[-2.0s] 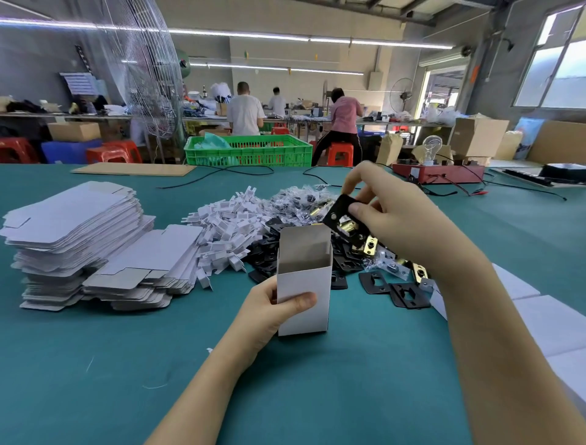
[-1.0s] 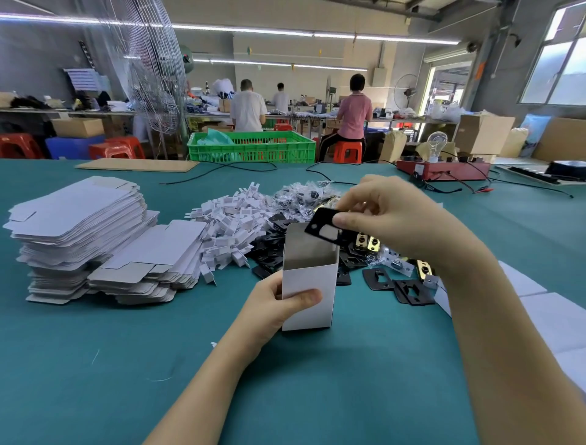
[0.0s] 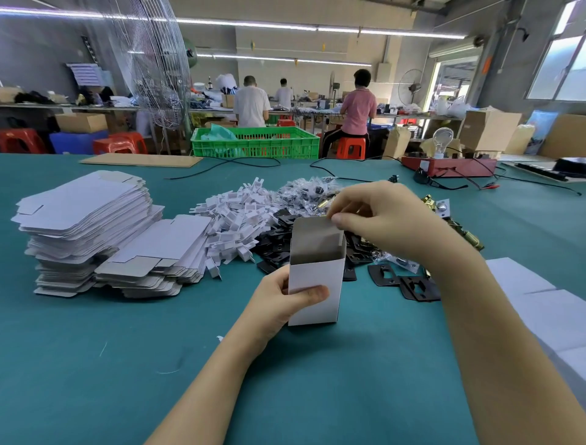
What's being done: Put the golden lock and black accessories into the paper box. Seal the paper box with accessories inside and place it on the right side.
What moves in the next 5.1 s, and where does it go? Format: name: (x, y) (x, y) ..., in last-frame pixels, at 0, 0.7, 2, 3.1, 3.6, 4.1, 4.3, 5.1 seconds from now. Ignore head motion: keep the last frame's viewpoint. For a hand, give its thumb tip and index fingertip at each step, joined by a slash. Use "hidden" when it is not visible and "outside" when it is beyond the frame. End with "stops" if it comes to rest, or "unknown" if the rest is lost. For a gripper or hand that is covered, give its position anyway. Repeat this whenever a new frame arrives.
white paper box: (317, 282) (312, 278) (291, 265) (312, 280) (312, 282) (312, 280) (314, 280) (319, 282)
left hand: (330, 290)/(329, 270) (328, 286)/(320, 268) (308, 272)/(296, 255) (329, 286)/(324, 260) (327, 291)/(323, 266) (330, 291)/(320, 263) (323, 281)/(316, 260) (304, 253)/(315, 251)
right hand: (333, 214)/(325, 217) (333, 242)/(323, 270) (331, 203)/(329, 198) (305, 222)/(295, 208) (296, 240)/(320, 217) (343, 221)/(316, 234) (339, 242)/(310, 252) (343, 239)/(304, 244)

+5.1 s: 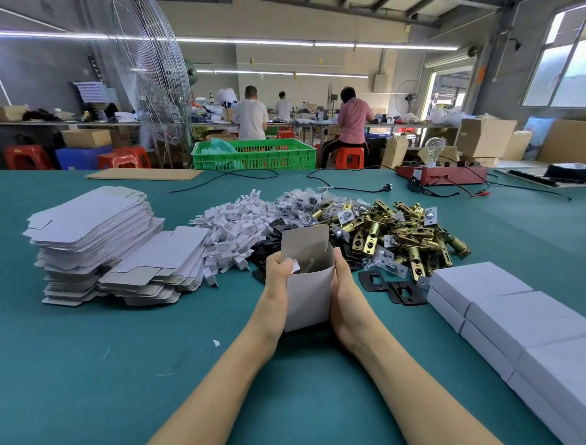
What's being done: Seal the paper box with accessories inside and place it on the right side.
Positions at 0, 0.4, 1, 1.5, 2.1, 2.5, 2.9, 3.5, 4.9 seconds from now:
white paper box: (308, 287) (307, 288) (311, 292) (307, 289) (306, 291) (304, 291) (306, 293) (306, 295) (298, 296)
left hand: (293, 261)/(304, 259) (292, 260)/(302, 241) (304, 260)/(312, 262) (294, 261)/(289, 246) (288, 254)/(297, 248) (291, 259)/(303, 249) (290, 261)/(303, 254) (290, 262)/(296, 260) (289, 265)/(302, 266)
right hand: (329, 247)/(295, 252) (320, 254)/(318, 238) (325, 258)/(319, 258) (319, 253)/(313, 245) (319, 249)/(311, 251) (323, 252)/(318, 249) (320, 260)/(319, 253) (317, 265)/(312, 258) (319, 266)/(317, 262)

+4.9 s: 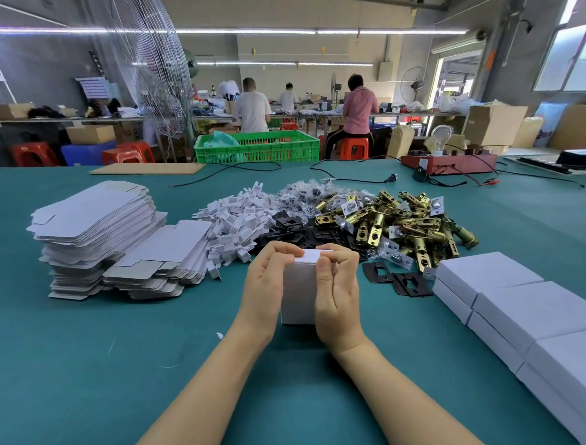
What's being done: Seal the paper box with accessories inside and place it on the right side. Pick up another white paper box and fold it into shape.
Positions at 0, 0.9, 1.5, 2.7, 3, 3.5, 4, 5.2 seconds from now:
white paper box: (300, 288) (332, 278) (313, 290) (490, 262) (488, 261) (481, 262) (500, 263) (500, 263)
left hand: (292, 257)/(304, 258) (321, 279)/(313, 262) (292, 264)/(299, 274) (299, 266)/(308, 284) (301, 268)/(309, 285) (300, 268)/(309, 285) (232, 252)/(239, 249) (197, 254)/(163, 255)
right hand: (322, 258)/(319, 254) (345, 250)/(355, 249) (294, 305)/(311, 252) (459, 259)/(485, 240) (457, 261)/(486, 239) (451, 262)/(487, 241) (377, 224)/(379, 234) (357, 268)/(355, 279)

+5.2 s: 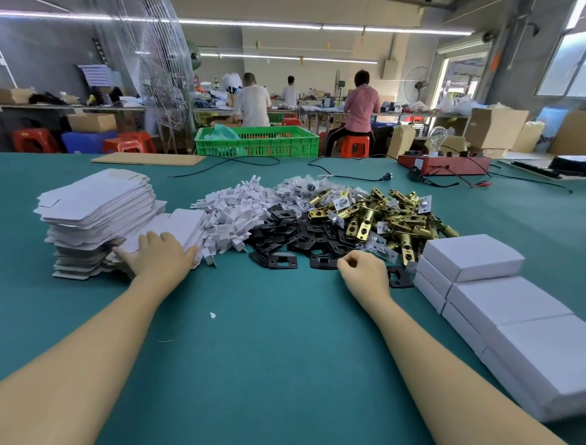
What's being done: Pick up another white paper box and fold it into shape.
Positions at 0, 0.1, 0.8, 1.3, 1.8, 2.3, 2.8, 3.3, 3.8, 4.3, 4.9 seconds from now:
white paper box: (166, 232) (166, 232) (315, 257) (309, 259) (287, 243) (288, 239) (275, 237) (286, 239) (282, 240) (298, 242) (323, 232)
left hand: (193, 241)/(161, 241) (187, 241)/(165, 246) (295, 289)/(297, 274) (287, 283)/(290, 251) (286, 282)/(278, 241) (280, 271)/(264, 241) (278, 251)/(274, 254) (281, 259)/(283, 249) (275, 239)/(275, 231) (292, 254)/(286, 235) (305, 278)/(298, 240)
right hand: (344, 259)/(341, 270) (343, 260)/(341, 270) (331, 242)/(327, 274) (330, 244)/(320, 250) (293, 270)/(300, 245) (308, 277)/(315, 229) (295, 273)/(311, 225) (304, 241)/(304, 237) (303, 244)/(298, 240) (314, 235)/(306, 225) (292, 241)/(306, 244)

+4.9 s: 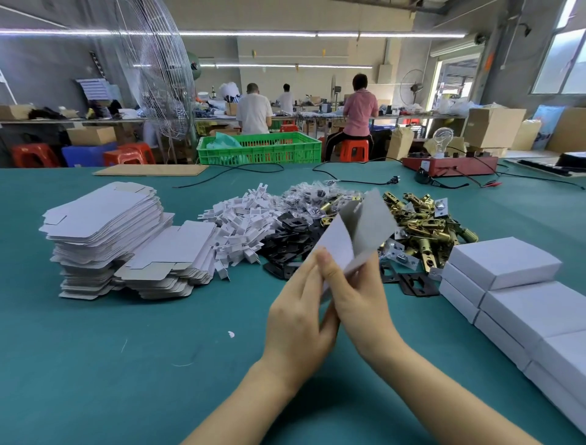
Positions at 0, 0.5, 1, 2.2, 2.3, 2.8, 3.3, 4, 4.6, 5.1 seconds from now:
white paper box: (350, 242) (338, 267) (327, 264) (330, 272) (329, 272) (335, 275) (334, 280) (332, 281) (332, 289) (341, 291)
left hand: (332, 293)/(321, 252) (328, 276)/(312, 243) (318, 271)/(301, 227) (322, 278)/(315, 230) (321, 277)/(311, 229) (325, 281)/(321, 234) (326, 281)/(317, 230) (326, 278)/(313, 225) (328, 219)/(327, 200) (330, 228)/(336, 226)
right hand: (319, 254)/(331, 256) (334, 249)/(338, 231) (336, 253)/(347, 236) (346, 244)/(351, 221) (344, 245)/(345, 223) (362, 227)/(360, 232) (362, 225)/(352, 227) (356, 221)/(344, 217) (354, 228)/(345, 224) (362, 228)/(353, 226)

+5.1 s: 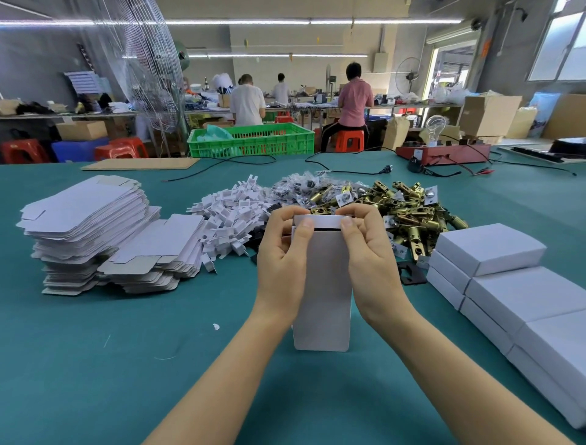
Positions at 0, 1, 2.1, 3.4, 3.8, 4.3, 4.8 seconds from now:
white paper box: (322, 280) (323, 281) (325, 284) (330, 286) (329, 287) (327, 290) (307, 216)
left hand: (311, 217)/(315, 214) (311, 221)/(316, 219) (311, 226)/(318, 218) (313, 216)/(323, 227) (333, 237)/(328, 235) (316, 228)/(323, 228) (313, 217)/(299, 187)
right hand: (344, 216)/(334, 215) (337, 218)/(332, 215) (330, 219)/(338, 214) (352, 214)/(344, 224) (355, 212)/(349, 230) (323, 233)/(321, 226) (354, 206)/(340, 218)

